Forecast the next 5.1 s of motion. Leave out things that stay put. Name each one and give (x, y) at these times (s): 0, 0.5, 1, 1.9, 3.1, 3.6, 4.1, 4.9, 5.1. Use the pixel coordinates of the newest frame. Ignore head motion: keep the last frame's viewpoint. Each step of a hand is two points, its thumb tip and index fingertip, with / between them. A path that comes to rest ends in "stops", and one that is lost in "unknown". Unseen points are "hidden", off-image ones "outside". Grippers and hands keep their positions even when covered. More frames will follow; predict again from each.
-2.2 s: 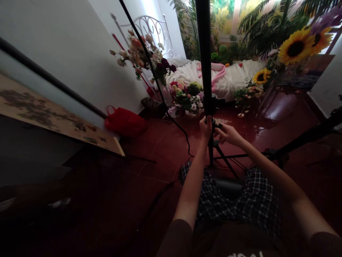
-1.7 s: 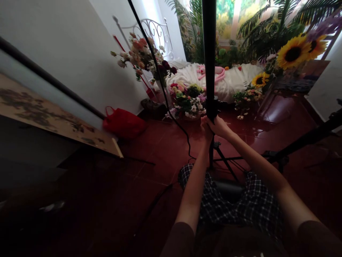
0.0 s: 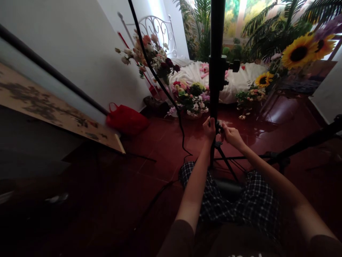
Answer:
black telescopic light stand: (214, 96) (215, 97) (215, 97) hidden (223, 94) stops
black telescopic light stand: (319, 136) (319, 136) (319, 136) (319, 136) outside outside outside outside outside
right hand: (222, 122)/(222, 138) (223, 124)/(221, 137) (219, 128)/(224, 133) (233, 139)/(232, 152) (312, 182)/(300, 189) (333, 119)/(325, 134) unknown

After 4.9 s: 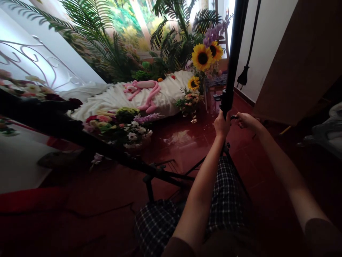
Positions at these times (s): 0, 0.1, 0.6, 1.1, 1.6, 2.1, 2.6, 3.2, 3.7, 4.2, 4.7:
black telescopic light stand: (227, 101) (227, 101) (227, 98) (229, 85) (229, 88) (229, 89) stops
right hand: (233, 113)/(235, 117) (233, 110)/(236, 109) (216, 104)/(226, 96) (216, 76)/(228, 61) (234, 114)/(233, 111) (236, 115)/(232, 118) (229, 110)/(232, 119) (233, 114)/(227, 112) (237, 116)/(225, 114) (235, 112)/(224, 116) (234, 110)/(233, 119)

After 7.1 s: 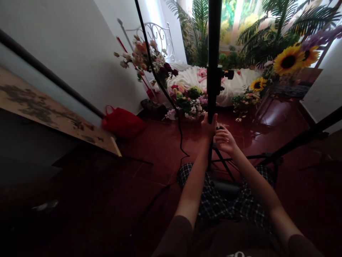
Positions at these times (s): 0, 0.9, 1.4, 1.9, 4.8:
black telescopic light stand: (212, 100) (212, 101) (213, 103) (212, 105) (211, 112)
left hand: (215, 113)/(214, 115) (217, 115)/(214, 120) (216, 115)/(215, 122) (213, 117)/(214, 121) (211, 115)/(214, 118)
right hand: (220, 128)/(225, 133) (222, 129)/(224, 126) (220, 130)/(224, 124) (216, 130)/(215, 133) (217, 133)/(222, 135)

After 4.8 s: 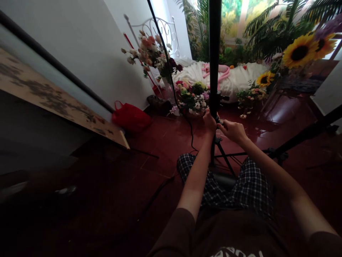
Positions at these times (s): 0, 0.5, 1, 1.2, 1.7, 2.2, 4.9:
black telescopic light stand: (315, 130) (315, 130) (315, 130) (315, 130) outside outside outside
left hand: (213, 107)/(216, 110) (205, 109)/(216, 113) (212, 129)/(213, 126) (243, 147)/(240, 143) (337, 112)/(332, 116) (335, 116)/(329, 121) (317, 109)/(333, 118)
right hand: (218, 125)/(224, 128) (220, 117)/(223, 134) (265, 143)/(263, 153) (309, 142)/(300, 151) unknown

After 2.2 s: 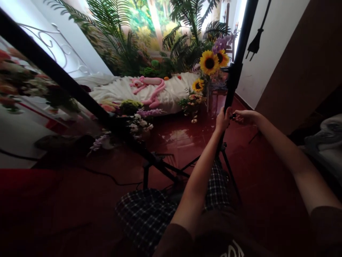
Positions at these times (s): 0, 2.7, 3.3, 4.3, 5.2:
black telescopic light stand: (231, 89) (230, 106) (229, 106) (229, 106) (216, 123)
left hand: (230, 107)/(230, 111) (217, 106)/(231, 108) (218, 107)/(231, 115) (194, 134)/(196, 133) (111, 136)/(138, 139)
right hand: (232, 113)/(234, 118) (222, 104)/(226, 92) (236, 116)/(233, 118) (233, 114)/(236, 119) (155, 141)/(155, 154)

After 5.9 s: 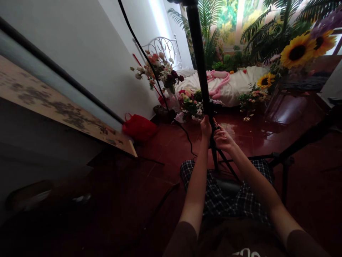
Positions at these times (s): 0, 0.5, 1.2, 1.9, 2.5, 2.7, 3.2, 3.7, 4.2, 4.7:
black telescopic light stand: (208, 109) (208, 109) (207, 110) (204, 97) (205, 95) (204, 96) (206, 99) stops
left hand: (203, 114)/(213, 122) (204, 115)/(214, 123) (209, 121)/(209, 120) (204, 96)/(208, 100) (202, 90)/(208, 95) (202, 90)/(208, 94) (209, 109)/(212, 114) (210, 110)/(212, 115) stops
right hand: (217, 126)/(221, 131) (215, 133)/(220, 134) (209, 138)/(209, 135) (206, 143)/(211, 134) (215, 126)/(217, 134) (216, 128)/(221, 134) (216, 127)/(221, 136) (213, 132)/(218, 137) (213, 130)/(218, 138) (219, 129)/(220, 145)

